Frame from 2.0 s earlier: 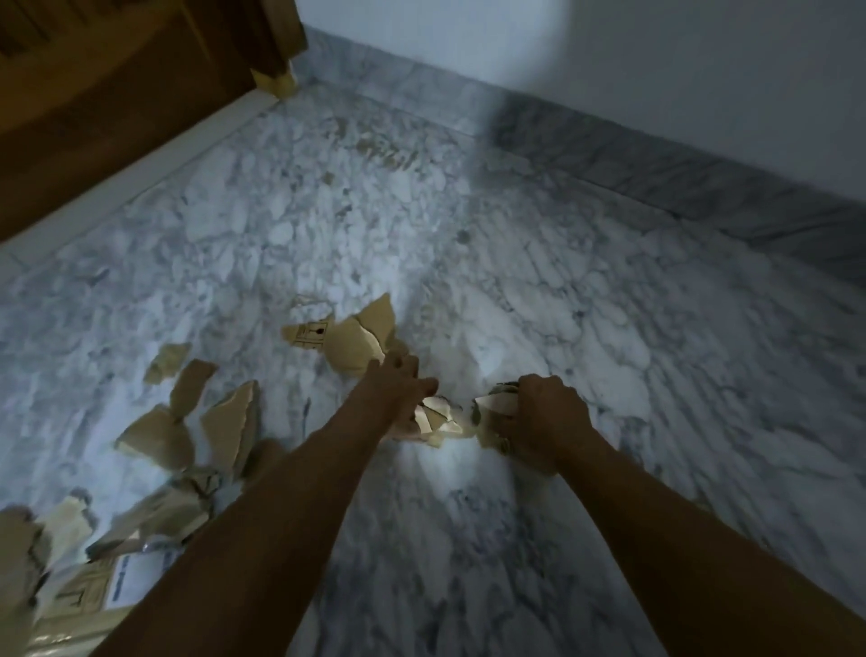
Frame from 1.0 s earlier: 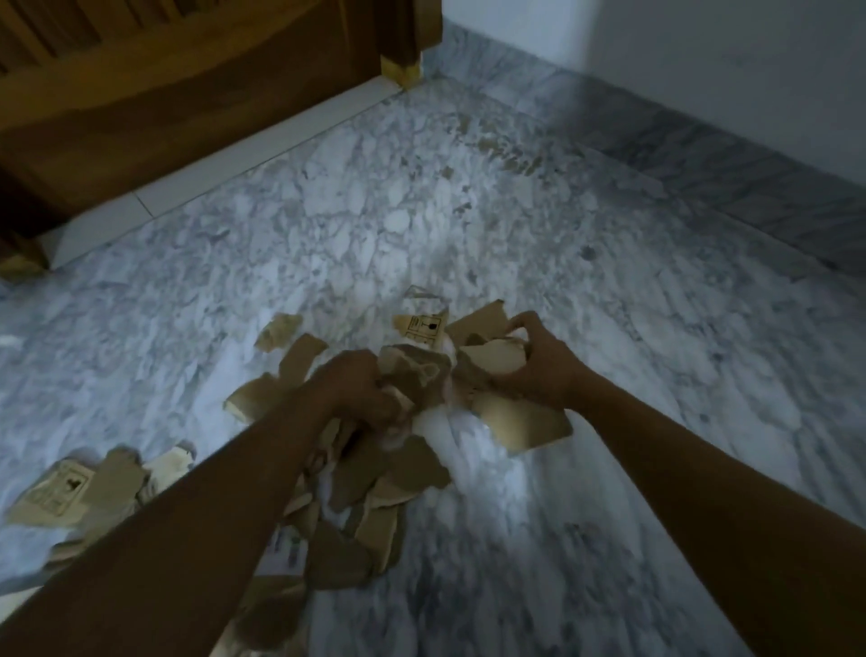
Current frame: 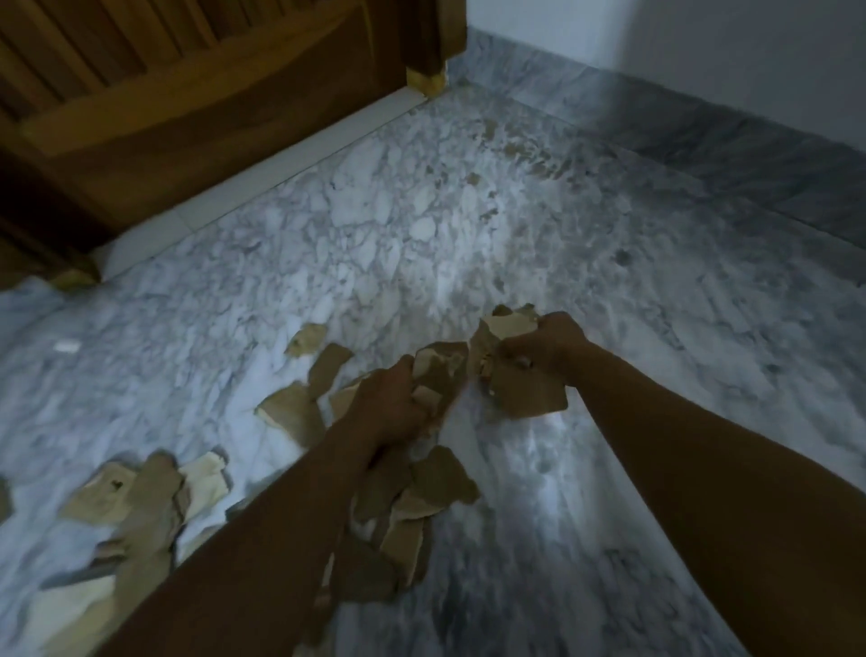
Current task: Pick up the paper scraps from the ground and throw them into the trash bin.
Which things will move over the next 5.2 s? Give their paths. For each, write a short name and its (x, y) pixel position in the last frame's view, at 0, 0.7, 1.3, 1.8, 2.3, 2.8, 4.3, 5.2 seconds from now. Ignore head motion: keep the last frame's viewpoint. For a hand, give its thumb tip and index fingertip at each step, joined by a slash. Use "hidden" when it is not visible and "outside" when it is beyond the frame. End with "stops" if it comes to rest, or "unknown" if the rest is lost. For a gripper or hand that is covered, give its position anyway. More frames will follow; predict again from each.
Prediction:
bunch of brown cardboard scraps: (436, 375) (330, 319) (337, 322) (333, 350) (342, 346) (332, 323) (327, 412) outside
bunch of printed cardboard scraps: (514, 363) (478, 371) (474, 368) (480, 376) (482, 374) (495, 379) (422, 474) outside
left hand: (438, 399)/(422, 373) (330, 352)/(305, 340) (326, 347)/(307, 327) (339, 381)/(312, 365) (344, 376)/(319, 358) (340, 356)/(323, 346) (318, 450)/(308, 411) outside
right hand: (500, 350)/(524, 343) (464, 367)/(472, 279) (484, 362)/(482, 325) (492, 366)/(497, 347) (493, 361)/(498, 339) (486, 371)/(515, 355) (399, 474)/(428, 451) outside

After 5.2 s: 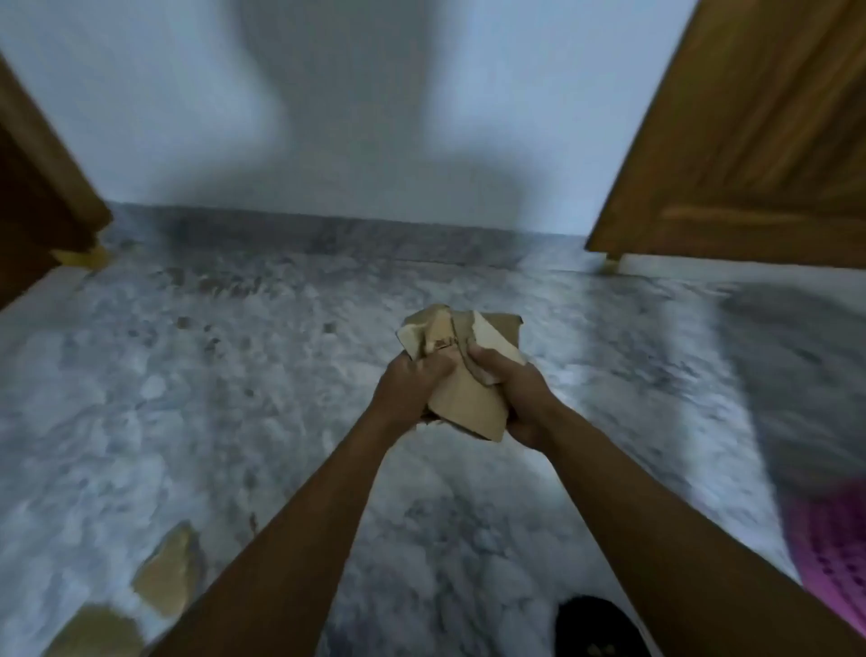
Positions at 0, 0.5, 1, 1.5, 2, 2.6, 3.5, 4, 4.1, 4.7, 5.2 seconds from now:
bunch of brown cardboard scraps: (430, 341) outside outside hidden hidden hidden hidden hidden hidden hidden hidden
bunch of printed cardboard scraps: (471, 375) outside outside hidden hidden hidden hidden hidden hidden hidden hidden
left hand: (456, 354)/(452, 359) outside outside outside/(517, 631) unknown
right hand: (468, 350)/(465, 351) outside outside (645, 623)/(598, 556) unknown

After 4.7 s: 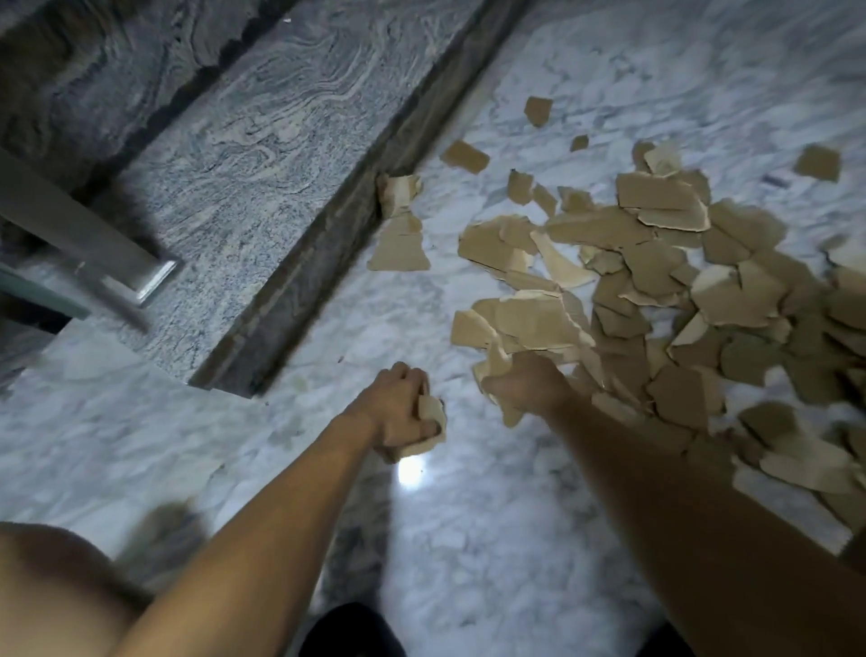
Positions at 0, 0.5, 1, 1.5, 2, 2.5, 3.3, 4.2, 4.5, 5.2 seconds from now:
stack of torn cardboard scraps: (424, 423) (419, 438) (380, 353) (374, 407) (400, 411) (402, 417) (479, 330) (469, 366) (487, 373) (534, 324)
bunch of torn cardboard scraps: (498, 377) (490, 377) (533, 382) (501, 380) (525, 376) (530, 382) (581, 389) (535, 399) (620, 398) (583, 411)
left hand: (434, 432)/(423, 401) (416, 436)/(412, 409) (392, 343)/(371, 359) (392, 417)/(368, 390) (390, 427)/(396, 414) (391, 430)/(406, 425) (485, 352)/(477, 324) (472, 371)/(462, 354) (490, 378)/(485, 375) (531, 341)/(521, 310)
right hand: (478, 382)/(503, 383) (478, 389)/(497, 369) (513, 388)/(523, 369) (486, 383)/(490, 365) (514, 383)/(518, 360) (515, 388)/(521, 363) (573, 388)/(589, 356) (524, 403)/(531, 399) (611, 420)/(619, 398) (596, 427)/(589, 397)

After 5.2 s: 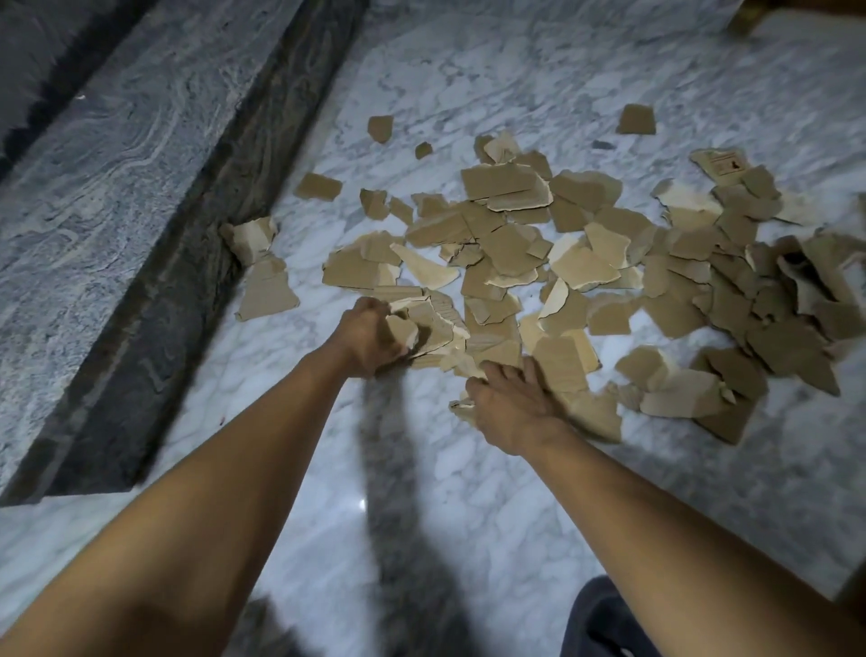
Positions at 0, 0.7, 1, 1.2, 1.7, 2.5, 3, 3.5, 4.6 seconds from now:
stack of torn cardboard scraps: (406, 332) (420, 322) (476, 353) (502, 382) (484, 383) (442, 367) (449, 369) (458, 295) (523, 385)
bunch of torn cardboard scraps: (470, 404) (555, 380) (606, 360) (560, 362) (594, 363) (614, 393) (516, 402) (573, 378) (579, 404)
left hand: (405, 350)/(393, 322) (409, 337)/(397, 308) (485, 359)/(469, 340) (507, 399)/(494, 359) (485, 393)/(472, 384) (457, 374)/(437, 357) (448, 384)/(452, 363) (480, 291)/(464, 285) (542, 399)/(521, 368)
right hand: (485, 416)/(474, 388) (536, 402)/(553, 374) (588, 357)/(614, 341) (545, 372)/(571, 348) (580, 375)/(596, 331) (598, 401)/(613, 349) (523, 419)/(492, 377) (559, 398)/(575, 374) (570, 424)/(584, 371)

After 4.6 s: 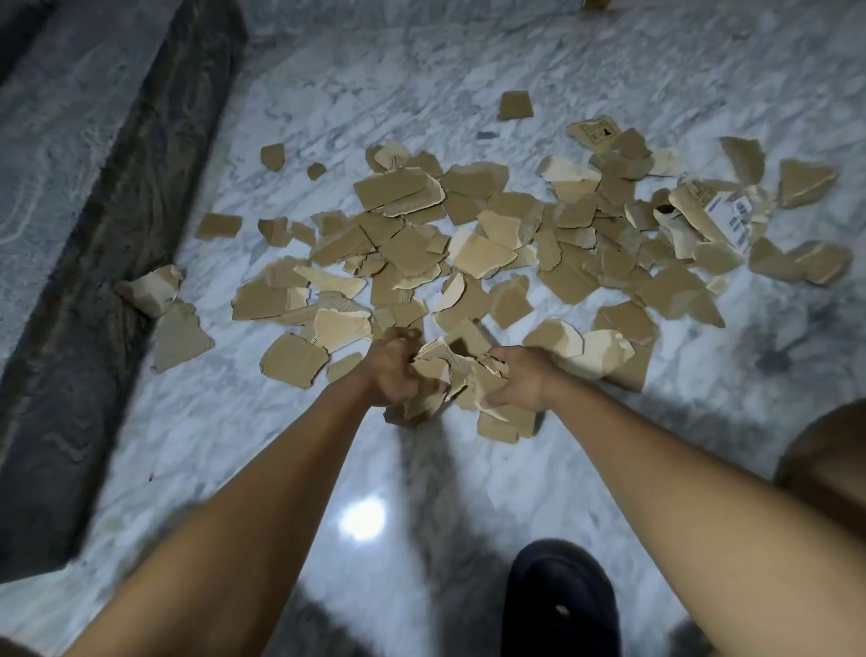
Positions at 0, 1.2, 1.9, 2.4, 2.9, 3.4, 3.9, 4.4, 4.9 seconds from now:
stack of torn cardboard scraps: (430, 379) (547, 371) (479, 328) (517, 355) (535, 363) (550, 363) (534, 371) (529, 318) (537, 338)
bunch of torn cardboard scraps: (490, 385) (682, 389) (551, 374) (657, 322) (614, 325) (612, 327) (609, 346) (630, 320) (688, 346)
left hand: (445, 389)/(430, 363) (565, 372)/(561, 349) (474, 341)/(497, 304) (502, 363)/(527, 335) (534, 374)/(548, 340) (546, 366)/(538, 344) (533, 382)/(528, 357) (546, 322)/(539, 268) (553, 330)/(538, 327)
right hand: (481, 406)/(492, 353) (695, 414)/(694, 393) (581, 372)/(556, 343) (634, 321)/(687, 304) (602, 327)/(647, 309) (598, 329)/(634, 304) (593, 349)/(637, 334) (620, 342)/(660, 288) (656, 344)/(690, 348)

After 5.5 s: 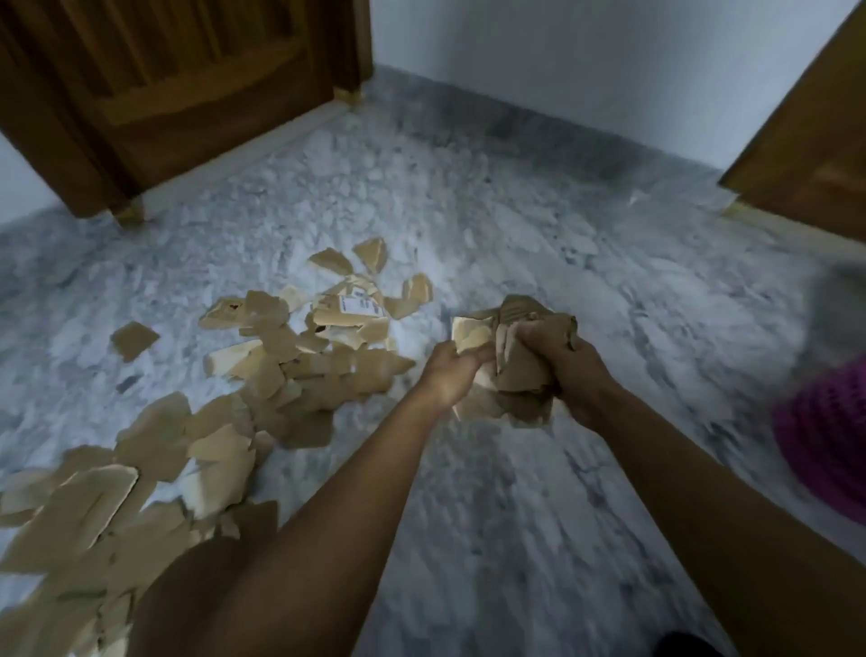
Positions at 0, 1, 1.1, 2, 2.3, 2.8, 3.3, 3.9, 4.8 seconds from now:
stack of torn cardboard scraps: (487, 363) outside outside hidden hidden hidden hidden hidden hidden
bunch of torn cardboard scraps: (528, 350) outside outside hidden hidden hidden hidden hidden hidden
handful of brown cardboard scraps: hidden hidden hidden (227, 553) (220, 549) (246, 510) outside outside outside
flat brown cardboard scraps: hidden hidden hidden (328, 530) (328, 530) (317, 539) (292, 615) outside (228, 617)
left hand: (500, 346)/(497, 353) outside outside (205, 454)/(215, 454) (214, 521)/(204, 528) (260, 525)/(238, 518) outside outside outside
right hand: (524, 332)/(518, 334) outside outside (292, 486)/(285, 456) (329, 535)/(291, 516) (315, 534)/(303, 529) (300, 626)/(302, 586) outside (247, 612)/(256, 584)

